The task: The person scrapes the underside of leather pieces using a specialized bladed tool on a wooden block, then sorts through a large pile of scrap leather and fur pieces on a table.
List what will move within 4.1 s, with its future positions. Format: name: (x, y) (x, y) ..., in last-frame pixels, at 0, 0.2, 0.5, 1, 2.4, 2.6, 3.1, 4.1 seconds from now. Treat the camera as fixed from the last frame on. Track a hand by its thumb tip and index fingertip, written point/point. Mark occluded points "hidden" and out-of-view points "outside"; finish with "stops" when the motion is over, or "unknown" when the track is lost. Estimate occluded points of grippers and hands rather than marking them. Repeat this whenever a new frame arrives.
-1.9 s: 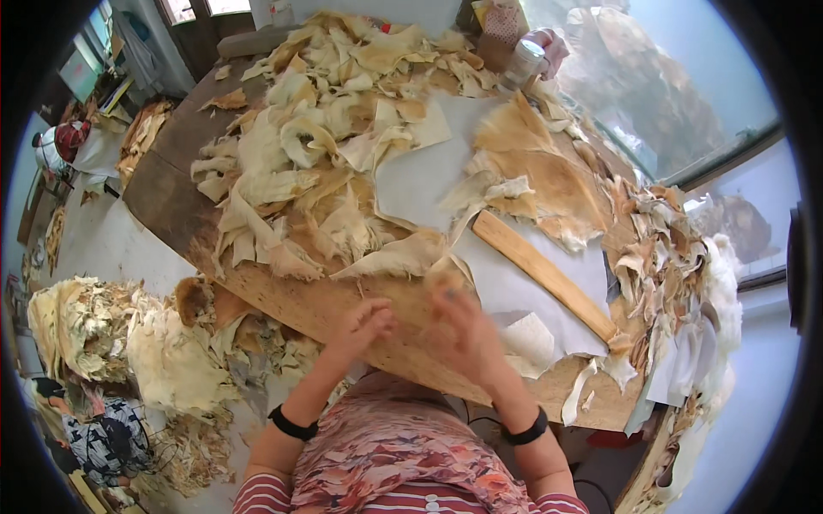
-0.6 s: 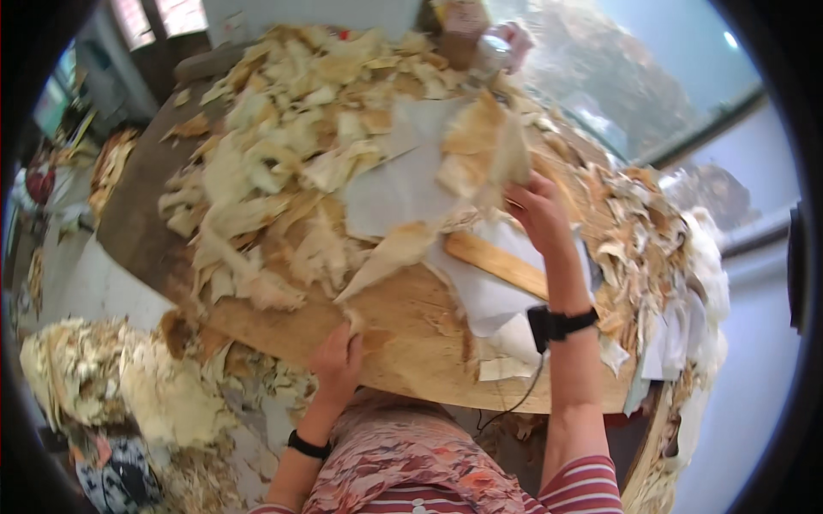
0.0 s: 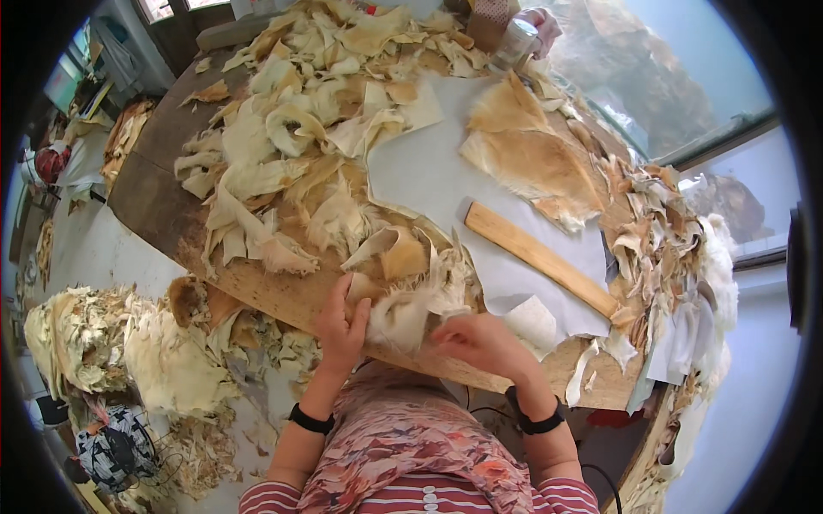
ragged tan and white fur piece: (414, 306) (421, 309) (421, 311) (392, 305) (358, 288) (359, 278) (347, 259) (326, 265)
wispy cream fur scrap: (337, 216) (337, 216) (337, 216) (337, 216) hidden (314, 209) (289, 216) hidden
long cream fur strip: (238, 193) (238, 193) (238, 193) (238, 193) (238, 193) (238, 193) (238, 193) (257, 158)
left hand: (367, 302)/(351, 276) (369, 305)/(350, 278) (382, 332)/(367, 300) (322, 272)/(303, 246) (329, 233)/(335, 219) (314, 222)/(313, 219) (260, 234)/(265, 207) (267, 145)/(246, 109)
right hand: (443, 343)/(444, 332) (469, 307)/(474, 291) (452, 319)/(462, 293) (471, 315)/(473, 296) (379, 357)/(364, 336) (370, 329)/(362, 312) (368, 271)/(366, 263) (435, 302)/(433, 296)

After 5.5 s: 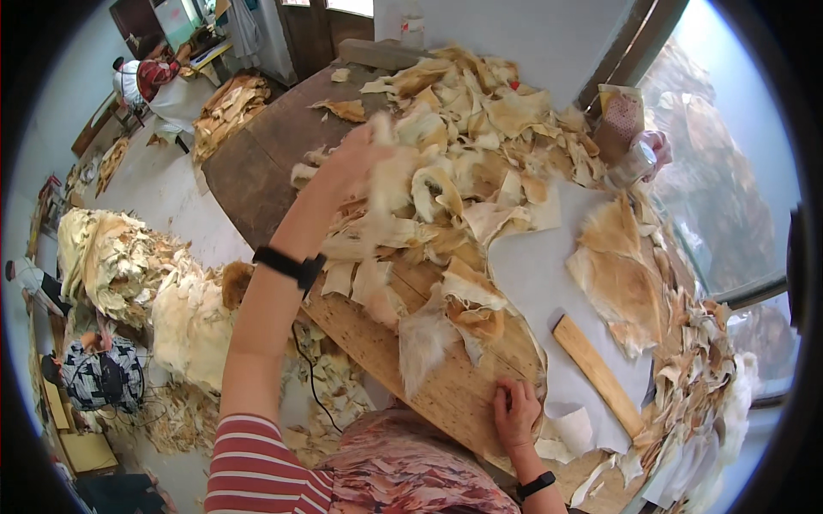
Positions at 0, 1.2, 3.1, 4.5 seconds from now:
long cream fur strip: (383, 212) (424, 269) stops
left hand: (395, 149)/(395, 135) (380, 207)/(377, 193) (342, 219)/(335, 205) (411, 346)/(412, 336)

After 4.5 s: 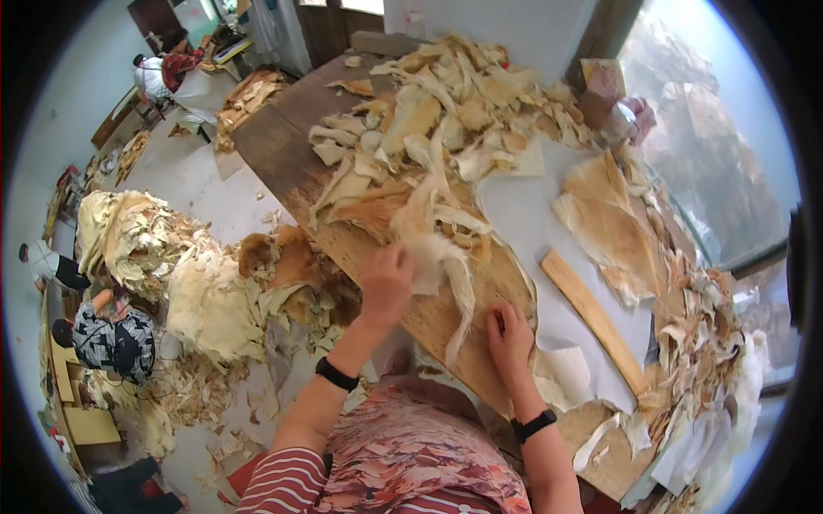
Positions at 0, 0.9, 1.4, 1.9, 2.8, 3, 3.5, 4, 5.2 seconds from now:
ragged tan and white fur piece: (435, 261) (452, 286) stops
twisted branching cream scrap: (334, 136) (348, 138) (331, 155) (322, 153) (294, 157) (297, 161) (348, 135) (340, 170) hidden
left hand: (411, 272)/(411, 261) (346, 152)/(343, 125) (317, 165)/(320, 155) (316, 172)/(317, 158) (267, 154)/(297, 159) (299, 168)/(303, 164) (356, 146)/(364, 138) (356, 223)/(363, 210) (281, 327)/(281, 317)
right hand: (492, 316)/(494, 310) (431, 339)/(453, 309) (433, 338)/(456, 316) (434, 334)/(458, 315) (440, 334)/(461, 315) (447, 329)/(462, 316) (468, 302)/(476, 308) (467, 301)/(476, 308) (460, 296)/(468, 303)

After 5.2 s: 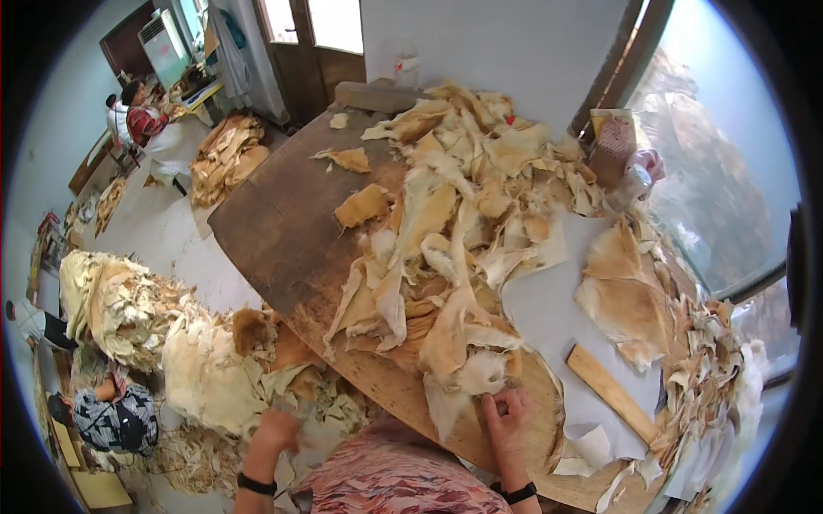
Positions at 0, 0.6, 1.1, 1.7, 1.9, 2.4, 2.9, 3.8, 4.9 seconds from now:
small rectangular tan hide scrap: (363, 206) (382, 198) (375, 201) (366, 205) stops
golden long-haired fur piece: (414, 121) (414, 121) (414, 121) (424, 130) (433, 137) (419, 138) (423, 143) (397, 116) (397, 116)
left hand: (305, 439)/(302, 427) (382, 225)/(381, 208) (434, 142)/(427, 111) (429, 121)/(427, 110) (435, 138)/(434, 123) (422, 126)/(425, 112) (423, 139)/(429, 118) (465, 152)/(483, 127) (438, 184)/(460, 159)
right hand: (489, 399)/(498, 405) (486, 404)/(501, 380) (494, 377)/(514, 365) (500, 381)/(523, 351) (500, 381)/(522, 353) (498, 379)/(518, 355) (496, 379)/(512, 367) (496, 377)/(508, 364) (498, 365)/(513, 350)

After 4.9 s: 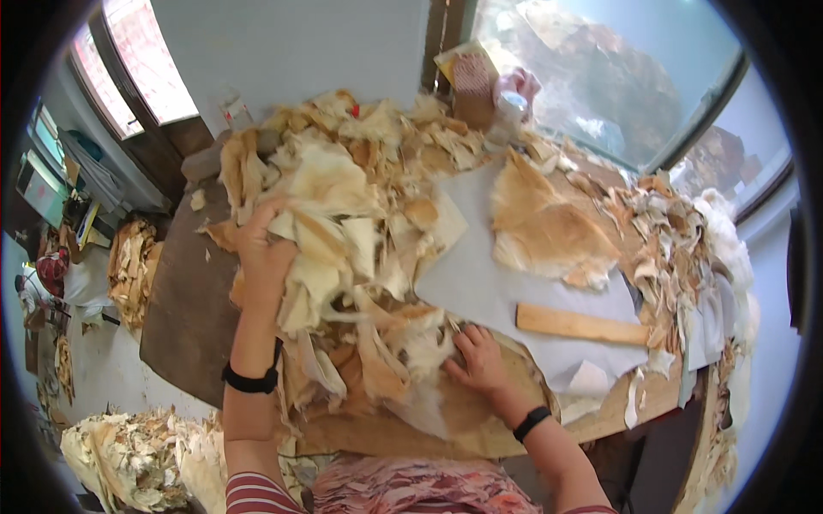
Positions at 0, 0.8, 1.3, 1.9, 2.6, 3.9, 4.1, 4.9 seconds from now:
pale yellow hide piece: (315, 263) (452, 353) (472, 363) (452, 377) (489, 422) (551, 459) (569, 446) (571, 438)
folded cream hide piece: (328, 285) (422, 366) (425, 369) stops
large pale grey pattern sheet: (527, 302) (527, 302) (527, 302) (527, 302) (527, 302) (527, 302) (527, 302) (556, 339)
left hand: (288, 238)/(296, 201) (423, 411)/(423, 383) (399, 410)/(402, 383) (433, 410)/(421, 393) (472, 415)/(468, 396) (531, 466)/(527, 436) (551, 449)/(559, 423) (551, 438)/(554, 429)
right hand: (449, 361)/(456, 341) (490, 356)/(486, 342) (501, 347)/(496, 348) (491, 404)/(478, 404) (513, 428)/(510, 412) (575, 444)/(568, 439) (592, 428)/(587, 427) (593, 417)/(589, 410)

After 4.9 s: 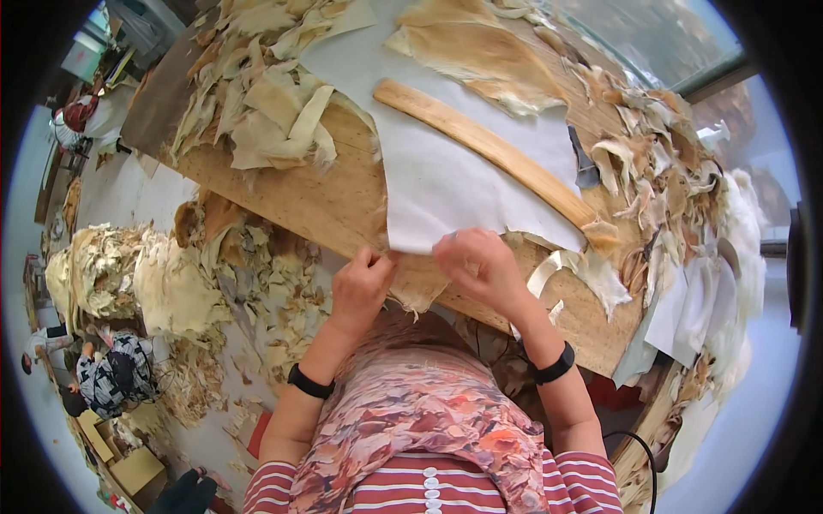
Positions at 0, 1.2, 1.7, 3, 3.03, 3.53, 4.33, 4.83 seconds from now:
pale yellow hide piece: (417, 283) (432, 206) (425, 200) (443, 203) stops
large pale grey pattern sheet: (431, 135) (431, 112) (450, 121) (515, 126) stops
triangular white hide scrap: (601, 279) (601, 279) (601, 279) (589, 273) (589, 273) (586, 270) (635, 289) (635, 289)
left hand: (393, 269)/(397, 254) (400, 147)/(408, 134) (391, 129)/(398, 120) (418, 247)/(416, 209) (419, 247)/(416, 208) (425, 244)/(428, 202) (425, 255)/(410, 211) (428, 265)/(408, 216)
right hand: (452, 263)/(448, 247) (475, 205)/(466, 198) (460, 196)/(458, 199) (601, 288)/(606, 284) (598, 287)/(604, 283) (596, 281)/(600, 280) (664, 285)/(661, 282) (660, 205)/(668, 202)

